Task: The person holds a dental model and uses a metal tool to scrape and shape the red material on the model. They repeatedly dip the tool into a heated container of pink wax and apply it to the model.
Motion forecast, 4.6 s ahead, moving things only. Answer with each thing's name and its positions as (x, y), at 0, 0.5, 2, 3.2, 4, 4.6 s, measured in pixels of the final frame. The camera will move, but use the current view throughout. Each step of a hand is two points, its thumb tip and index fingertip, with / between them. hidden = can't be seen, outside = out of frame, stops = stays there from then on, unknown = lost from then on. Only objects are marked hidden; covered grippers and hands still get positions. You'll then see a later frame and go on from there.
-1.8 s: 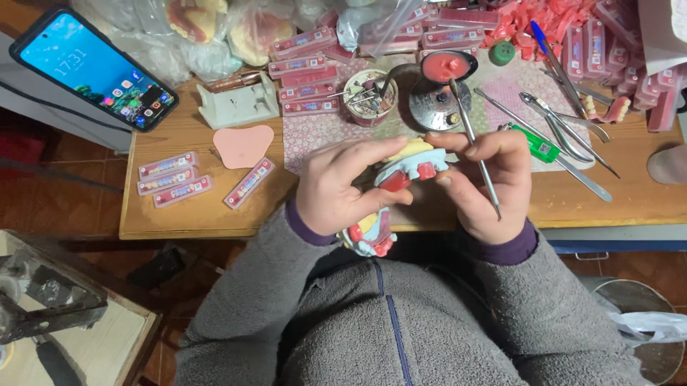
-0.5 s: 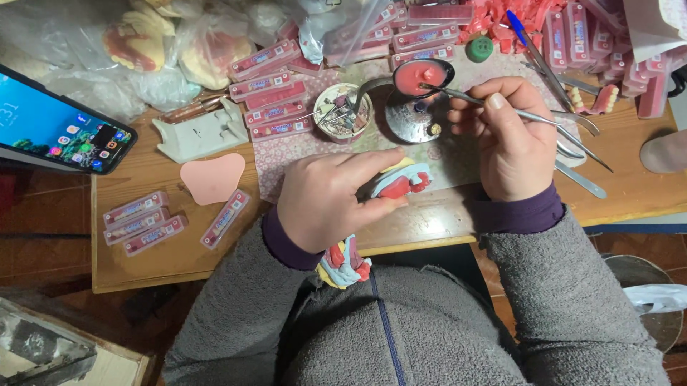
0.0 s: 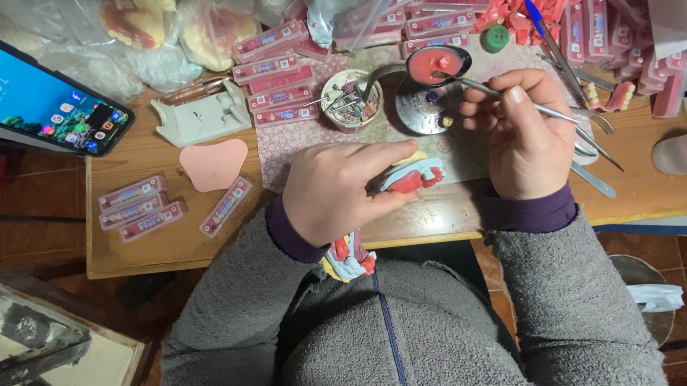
metal wax carving tool: (515, 100) (504, 165) (530, 91) (503, 170) (521, 184) (572, 167)
right hand: (518, 90)/(505, 87) (504, 166)/(493, 168) (539, 77)/(519, 81) (495, 170)/(487, 172) (499, 185)/(496, 192) (570, 170)/(546, 157)

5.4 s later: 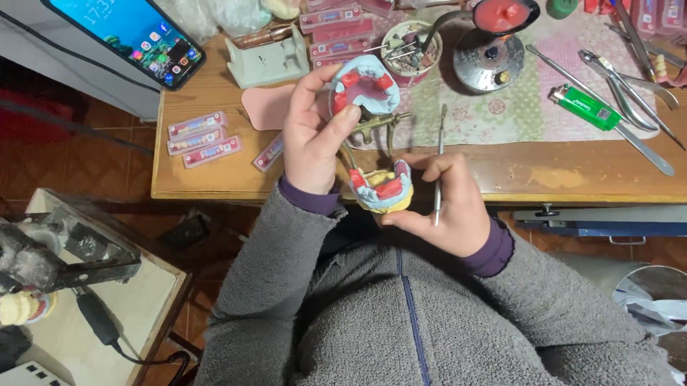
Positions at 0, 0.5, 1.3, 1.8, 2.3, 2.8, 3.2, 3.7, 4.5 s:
dental model on hinged articulator: (372, 134) (393, 135) (403, 152) (404, 158) (421, 124) (417, 111) (419, 115) (421, 118) (421, 121)
metal wax carving tool: (440, 166) (463, 144) (465, 144) (468, 143) (621, 51) (584, 54) (581, 55) (581, 57) (594, 48)
left hand: (356, 110)/(341, 69) (374, 131)/(359, 82) (374, 164)/(381, 120) (410, 194)/(394, 120) (425, 159)/(400, 72) (424, 149)/(400, 64) (424, 151)/(403, 67) (427, 152)/(403, 69) (424, 158)/(404, 75)
right hand: (386, 220)/(430, 176) (411, 191)/(453, 151) (410, 195)/(455, 155) (417, 205)/(455, 153) (631, 32)/(599, 36) (580, 49)/(564, 42) (574, 52)/(559, 45) (591, 45)/(566, 45) (602, 37)/(581, 32)

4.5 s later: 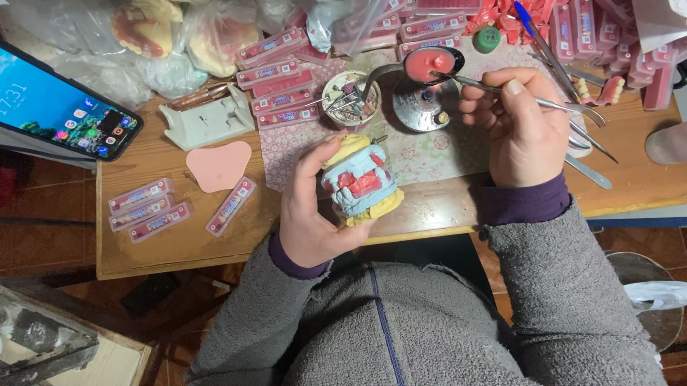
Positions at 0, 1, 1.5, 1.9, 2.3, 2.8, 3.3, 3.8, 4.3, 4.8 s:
dental model on hinged articulator: (359, 180) (361, 182) (362, 181) (361, 185) (359, 192) (359, 191) (359, 191) (359, 192) stops
metal wax carving tool: (510, 93) (511, 91) (507, 94) (497, 124) (456, 196) (472, 192) (513, 81) (509, 88) (462, 205) (467, 201)
left hand: (369, 213)/(333, 142) (367, 214)/(335, 143) (368, 213)/(335, 143) (364, 219)/(335, 149) (363, 229)/(339, 157) (363, 228)/(338, 157) (359, 226)/(337, 150) (360, 225)/(335, 156) (362, 232)/(335, 162) (360, 234)/(331, 162)
right hand: (515, 83)/(497, 79) (521, 82)/(501, 78) (513, 84)/(495, 79) (518, 117)/(495, 128) (462, 197)/(453, 198) (478, 196)/(474, 194) (533, 75)/(516, 77) (520, 83)/(504, 85) (462, 206)/(455, 206) (473, 204)/(467, 204)

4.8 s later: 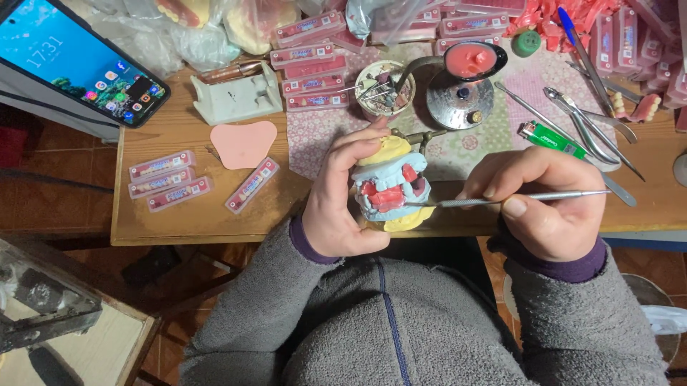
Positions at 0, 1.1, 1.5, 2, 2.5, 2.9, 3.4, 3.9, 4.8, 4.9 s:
metal wax carving tool: (505, 198) (550, 86) (560, 95) (507, 191) (514, 183) (517, 182) (556, 87) (551, 90) (478, 217) (484, 215)
left hand: (386, 223)/(373, 146) (387, 221)/(363, 134) (389, 222)/(369, 140) (396, 222)/(369, 145) (391, 223)/(369, 144) (389, 223)/(370, 145) (384, 217)/(359, 145) (397, 220)/(380, 149) (392, 222)/(400, 146) (392, 222)/(401, 146)
right hand: (512, 201)/(503, 202) (569, 74)/(547, 82) (570, 87)/(545, 92) (517, 190)/(496, 194) (520, 186)/(509, 187) (524, 181)/(511, 183) (588, 84)/(558, 85) (570, 82)/(541, 87) (479, 212)/(472, 213) (488, 213)/(478, 213)

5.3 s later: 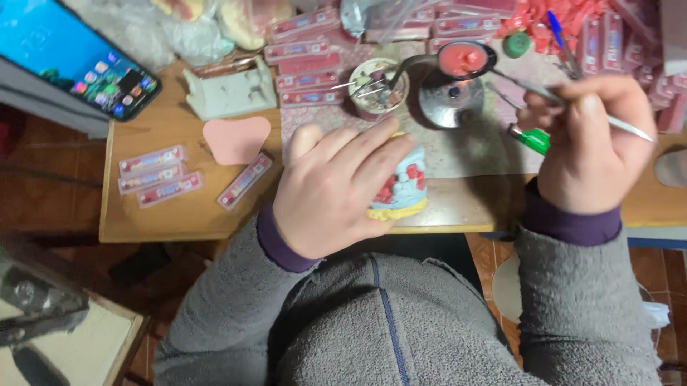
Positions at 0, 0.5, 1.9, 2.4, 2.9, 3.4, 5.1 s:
dental model on hinged articulator: (399, 180) (382, 190) (374, 183) (363, 174) (352, 155) (207, 158) (157, 117)
metal wax carving tool: (569, 105) (594, 101) (551, 146) (502, 145) (476, 145) (484, 149) (484, 149)
left hand: (395, 216)/(407, 139) (390, 219)/(402, 146) (367, 196)/(375, 145) (340, 164)/(353, 122) (337, 162)/(325, 107) (102, 196)/(142, 156) unknown
right hand: (579, 101)/(564, 104) (618, 76)/(581, 97) (590, 146)/(545, 149) (504, 149)/(509, 137) (481, 173)/(482, 172) (321, 238)/(350, 161) (531, 291)/(527, 292)

